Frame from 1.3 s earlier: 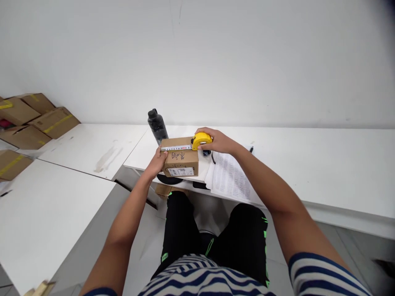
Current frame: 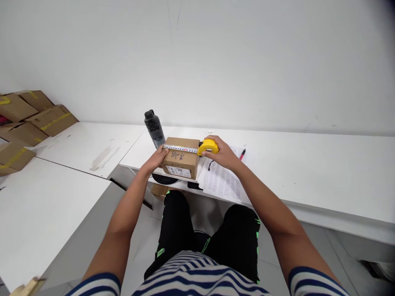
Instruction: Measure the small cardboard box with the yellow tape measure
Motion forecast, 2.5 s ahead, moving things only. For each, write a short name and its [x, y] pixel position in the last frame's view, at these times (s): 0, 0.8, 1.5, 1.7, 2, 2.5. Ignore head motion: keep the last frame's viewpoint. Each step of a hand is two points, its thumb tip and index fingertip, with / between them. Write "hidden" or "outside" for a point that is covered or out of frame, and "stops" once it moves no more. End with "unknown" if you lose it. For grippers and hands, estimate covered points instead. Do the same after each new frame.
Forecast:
yellow tape measure: [209, 147] [209, 150] [224, 186] [222, 190] [217, 188] [202, 179]
left hand: [169, 149]/[170, 146] [169, 148]/[165, 142] [215, 184]/[219, 171] [217, 191]/[224, 175] [210, 190]/[219, 174] [184, 174]/[177, 173]
right hand: [202, 153]/[203, 141] [206, 154]/[201, 144] [224, 191]/[233, 172] [214, 201]/[218, 179] [206, 198]/[222, 172] [203, 185]/[201, 171]

